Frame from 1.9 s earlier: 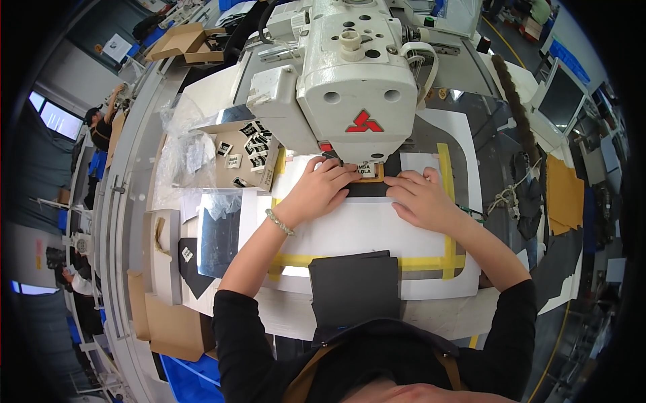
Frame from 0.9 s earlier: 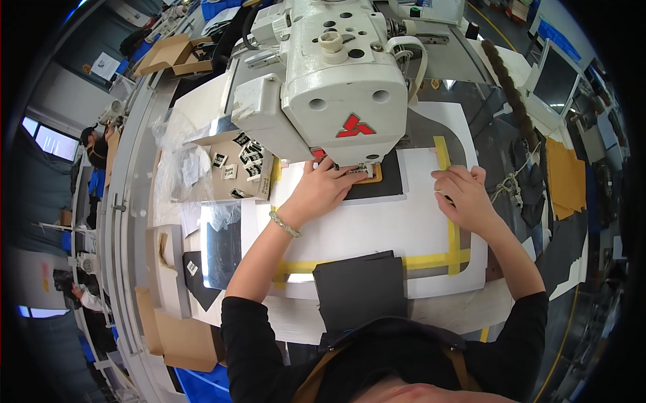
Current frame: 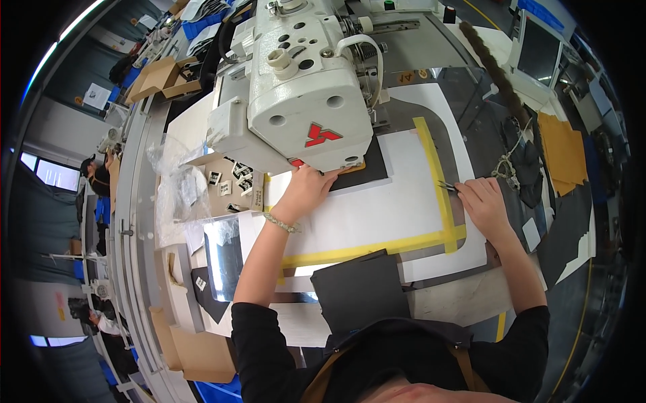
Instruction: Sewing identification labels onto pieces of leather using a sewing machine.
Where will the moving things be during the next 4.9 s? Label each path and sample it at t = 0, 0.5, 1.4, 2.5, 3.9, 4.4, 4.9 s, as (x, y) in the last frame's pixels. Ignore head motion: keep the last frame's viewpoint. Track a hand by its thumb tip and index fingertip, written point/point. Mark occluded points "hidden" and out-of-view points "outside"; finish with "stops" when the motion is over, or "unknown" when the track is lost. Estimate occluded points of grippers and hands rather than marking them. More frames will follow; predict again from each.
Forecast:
black leather piece with white label: (361, 171) (357, 173) (372, 178) (361, 262) (262, 270) (246, 277) (240, 273)
green-handled thread snips: (451, 187) (468, 185) (416, 197) (401, 200) (448, 191) (484, 169) (490, 170)
left hand: (328, 181)/(341, 169) (315, 190)/(315, 177) (344, 200)/(348, 195) (383, 294)/(384, 292) (240, 311)/(244, 307) (228, 262)/(232, 246) (350, 223)/(361, 206)
right hand: (460, 196)/(460, 185) (474, 183)/(476, 182) (416, 199)/(408, 178) (409, 201)/(397, 189) (448, 193)/(445, 175) (481, 171)/(484, 155) (437, 161)/(439, 145)

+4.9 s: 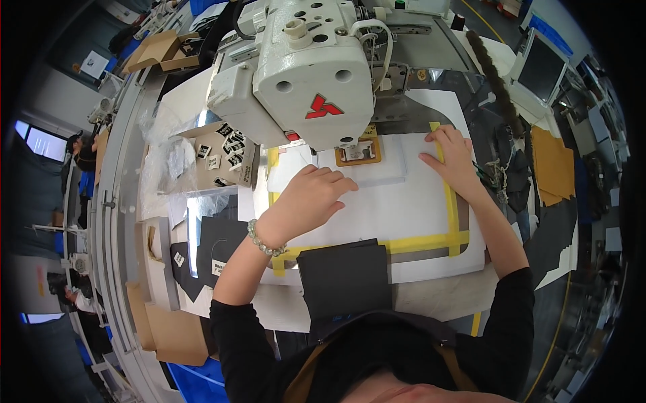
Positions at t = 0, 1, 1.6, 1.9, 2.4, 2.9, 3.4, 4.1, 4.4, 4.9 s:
translucent white plastic sheet: hidden hidden hidden hidden hidden hidden hidden (544, 182) (548, 149) (519, 136)
left hand: (336, 207)/(349, 191) (365, 194)/(381, 179) (349, 187)/(354, 181) (350, 188)/(357, 184) (346, 184)/(349, 169) (341, 191)/(358, 164) (341, 191)/(352, 176) (342, 190)/(354, 174) (347, 193)/(359, 174) (351, 193)/(361, 173)
right hand: (428, 157)/(433, 142) (380, 197)/(382, 195) (377, 200)/(378, 181) (372, 204)/(370, 188) (357, 207)/(361, 178) (351, 205)/(357, 181) (510, 179)/(510, 174) (562, 185)/(561, 188) (560, 167)/(560, 168) (442, 178)/(440, 168)

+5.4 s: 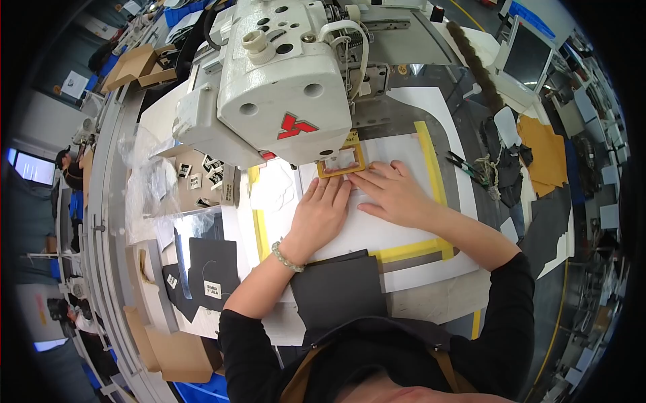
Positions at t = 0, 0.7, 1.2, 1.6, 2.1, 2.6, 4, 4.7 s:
stack of black leather pieces: (339, 289) (339, 289) (339, 289) (339, 289) (344, 296) (349, 292) (359, 256) (359, 255)
left hand: (343, 201)/(345, 181) (353, 210)/(354, 185) (362, 203)/(351, 164) (358, 201)/(351, 165) (330, 300)/(328, 258) (342, 284)/(339, 262) (347, 234)/(354, 201) (348, 233)/(353, 209)
right hand: (361, 209)/(354, 178) (363, 207)/(357, 178) (365, 207)/(356, 180) (365, 207)/(355, 183) (364, 203)/(353, 176) (364, 197)/(359, 181) (378, 216)/(381, 207) (376, 215)/(376, 198)

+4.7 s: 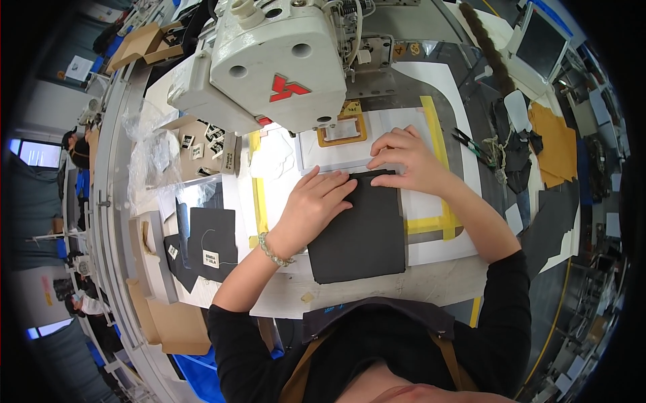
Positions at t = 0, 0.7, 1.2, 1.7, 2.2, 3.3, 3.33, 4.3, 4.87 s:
plain black leather piece: hidden (359, 225) (415, 159) (410, 139) (413, 140) (347, 146) stops
left hand: (347, 205)/(353, 181) (344, 174)/(346, 171) (408, 228)/(426, 170) (374, 174)/(377, 170) (372, 181)/(386, 171) (316, 175)/(325, 163) (316, 175)/(324, 163) (311, 178)/(306, 170) (311, 177)/(308, 171)
right hand: (377, 189)/(378, 171) (401, 224)/(390, 199) (442, 178)/(441, 137) (438, 168)/(441, 120) (445, 166)/(443, 116) (390, 152)/(379, 146) (389, 152)/(379, 146) (400, 155)/(391, 149) (403, 167)/(394, 157)

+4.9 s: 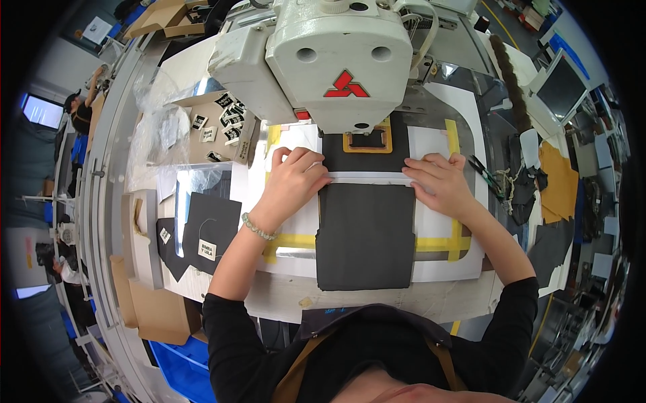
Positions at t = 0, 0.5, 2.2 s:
plain black leather piece: (365, 155) (363, 155) (376, 129)
left hand: (325, 180)/(324, 173) (322, 178)/(329, 170) (204, 311)/(206, 311)
right hand: (417, 184)/(410, 174) (414, 186)/(404, 165) (422, 151)/(414, 133)

